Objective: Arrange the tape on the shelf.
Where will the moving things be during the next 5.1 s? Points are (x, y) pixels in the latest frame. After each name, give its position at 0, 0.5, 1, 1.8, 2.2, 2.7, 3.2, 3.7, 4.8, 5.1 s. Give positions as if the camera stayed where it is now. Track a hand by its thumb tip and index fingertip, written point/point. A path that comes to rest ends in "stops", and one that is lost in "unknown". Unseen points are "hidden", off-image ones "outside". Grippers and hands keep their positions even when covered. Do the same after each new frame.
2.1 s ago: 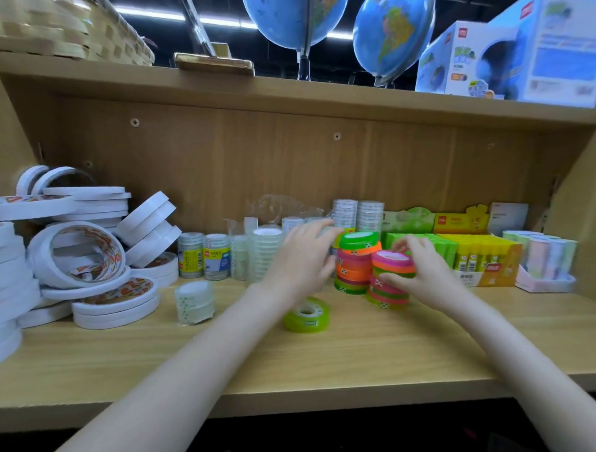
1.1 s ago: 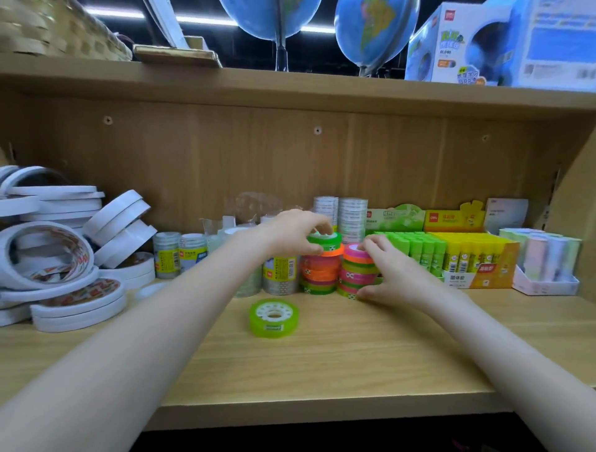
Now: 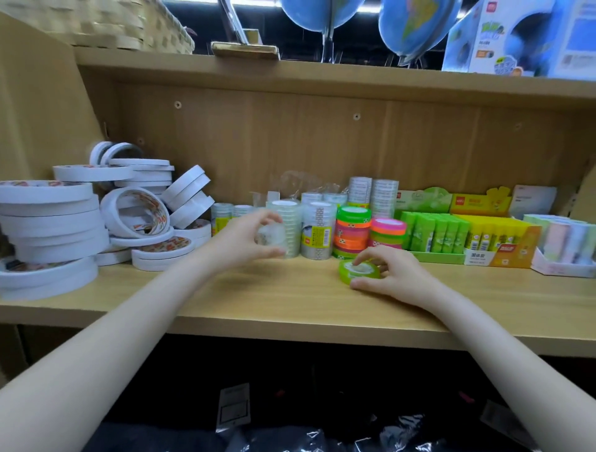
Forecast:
short stack of small clear tape rolls: (271, 235) (233, 218) (252, 184) (263, 188) (264, 198) (288, 196) stops
slim wrapped tape pack with yellow label: hidden hidden hidden hidden hidden hidden (289, 186) (292, 147) (266, 186) (258, 191)
left hand: (286, 249)/(284, 220) (244, 224)/(233, 208) (262, 194)/(258, 174) (252, 199)/(246, 189) (256, 199)/(256, 199) (264, 213)/(267, 188) (263, 214)/(266, 180) (274, 215)/(274, 182) (250, 213)/(255, 195) (250, 210)/(252, 196)
right hand: (348, 283)/(351, 267) (312, 242)/(317, 238) (281, 192)/(270, 179) (260, 185)/(264, 179) (269, 193)/(266, 192) (292, 199)/(287, 188) (294, 175)/(292, 173) (310, 131)/(312, 137) (274, 162)/(270, 163) (256, 167)/(254, 170)

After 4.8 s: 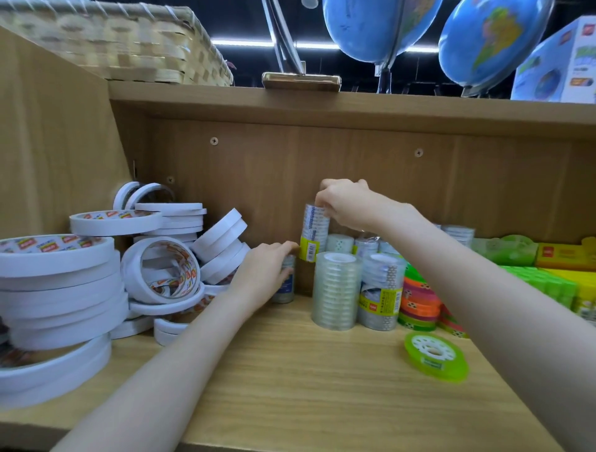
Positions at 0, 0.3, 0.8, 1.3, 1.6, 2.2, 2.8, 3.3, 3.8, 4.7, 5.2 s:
lime green tape roll: (436, 355) (436, 355) (436, 355) (436, 355) (436, 355) (436, 355) (436, 355) (436, 355) (436, 355) (491, 263) (469, 276)
slim wrapped tape pack with yellow label: (314, 233) (305, 239) (312, 235) (305, 276) (309, 271) stops
left hand: (293, 264)/(299, 242) (293, 261)/(294, 243) (288, 257)/(296, 230) (303, 268)/(294, 247) (308, 271)/(303, 230) (309, 272)/(309, 237) (339, 300)/(337, 250) (391, 285)/(383, 251) (373, 301)/(377, 268) (426, 271)/(416, 240) (447, 280)/(414, 255)
right hand: (324, 205)/(317, 205) (304, 211)/(299, 213) (314, 211)/(314, 212) (307, 254)/(308, 244) (325, 267)/(330, 224) (335, 297)/(335, 232) (417, 293)/(411, 251) (445, 277)/(436, 263) (431, 278)/(434, 263) (481, 276)/(495, 248) (464, 284)/(478, 266)

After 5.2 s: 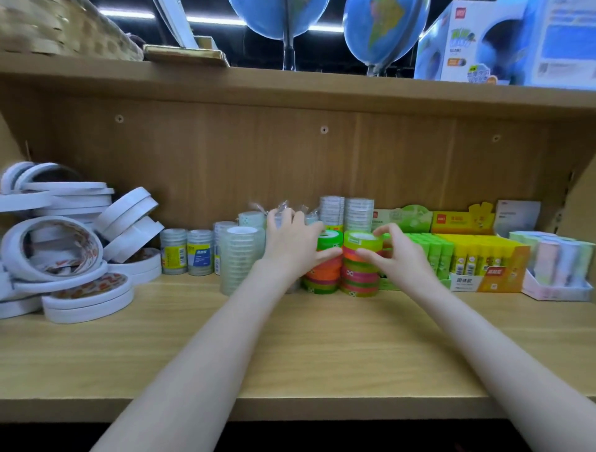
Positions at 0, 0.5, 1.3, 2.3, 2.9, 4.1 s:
left hand: (340, 246)/(319, 226) (338, 248)/(325, 227) (321, 261)/(327, 226) (326, 266)/(326, 225) (325, 273)/(330, 222) (326, 261)/(329, 226)
right hand: (354, 249)/(371, 233) (352, 250)/(371, 225) (361, 272)/(371, 233) (361, 277)/(373, 231) (361, 288)/(372, 226) (364, 260)/(372, 228)

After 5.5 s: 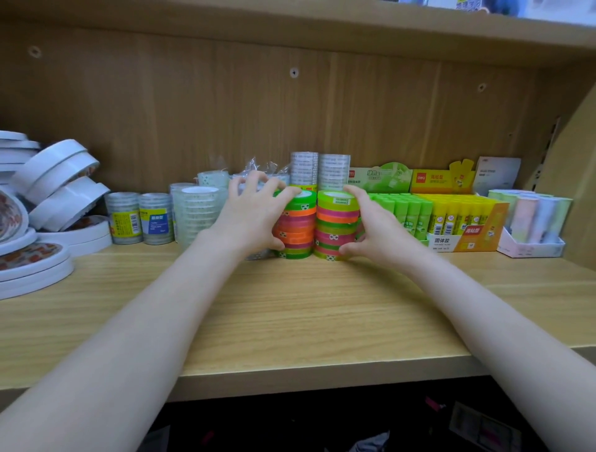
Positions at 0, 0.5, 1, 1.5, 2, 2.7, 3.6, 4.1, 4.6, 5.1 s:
bunch of three white tape rolls: (11, 219) (11, 219) (11, 219) (11, 219) (28, 214) (43, 232) (39, 217) (154, 268) (114, 251) (156, 253)
pair of narrow white tape rolls: (33, 268) (33, 268) (33, 268) (33, 268) (33, 268) (33, 268) (33, 268) (36, 268) (96, 295) (130, 296)
left hand: (289, 243)/(301, 181) (282, 243)/(300, 180) (200, 246)/(217, 214) (111, 244)/(132, 214) outside outside outside outside (3, 314)/outside (78, 308)/(98, 245)
right hand: (335, 250)/(340, 180) (332, 217)/(340, 184) (278, 207)/(284, 187) (217, 198)/(228, 193) outside outside outside (122, 306)/(139, 291) (80, 274)/(111, 252) (139, 295)/(115, 210)

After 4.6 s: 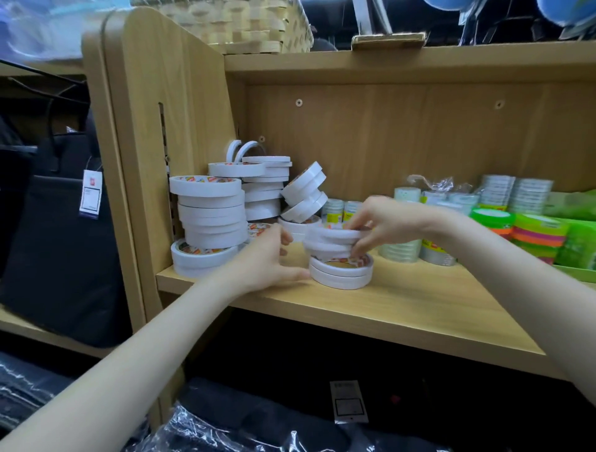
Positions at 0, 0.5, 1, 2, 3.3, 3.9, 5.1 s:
bunch of three white tape rolls: (333, 241) (363, 247) (365, 241) stops
pair of narrow white tape rolls: (341, 270) (362, 275) (366, 273) (360, 273) stops
pair of wide white tape rolls: (304, 183) (304, 183) (304, 183) (299, 190) (313, 216) (306, 247) (306, 247)
bunch of thin white tape rolls: (269, 168) (269, 168) (269, 168) (269, 168) (286, 178) (286, 185) (283, 164)
left hand: (312, 271)/(297, 236) (361, 276)/(348, 236) (370, 264)/(357, 230) (289, 240)/(282, 213) (281, 184)/(283, 170) (263, 217)/(271, 218) (270, 160)/(263, 150)
right hand: (350, 254)/(366, 243) (384, 275)/(358, 214) (373, 263)/(354, 213) (309, 194)/(293, 179) (321, 223)/(327, 212) (316, 209)/(299, 201) (312, 210)/(311, 205)

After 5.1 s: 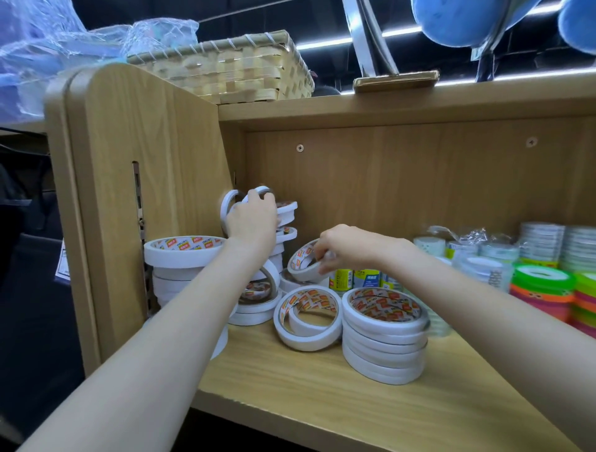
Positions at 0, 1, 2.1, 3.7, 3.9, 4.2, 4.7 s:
pair of wide white tape rolls: (308, 318) (308, 318) (313, 316) (305, 339) stops
bunch of thin white tape rolls: (282, 216) (268, 246) (268, 246) (269, 248) (266, 233) (275, 220) (314, 232)
wide white tape rolls: (310, 262) hidden (282, 280) stops
left hand: (268, 212)/(260, 201) (231, 243)/(222, 234) (313, 341)/(322, 317) (202, 261)/(213, 247) (202, 252)/(206, 253) (199, 252)/(204, 252) (157, 247)/(184, 227)
right hand: (317, 268)/(316, 262) (264, 275)/(271, 274) (402, 332)/(404, 326) (249, 252)/(266, 240) (254, 251)/(281, 220) (275, 236)/(281, 218) (325, 245)/(308, 231)

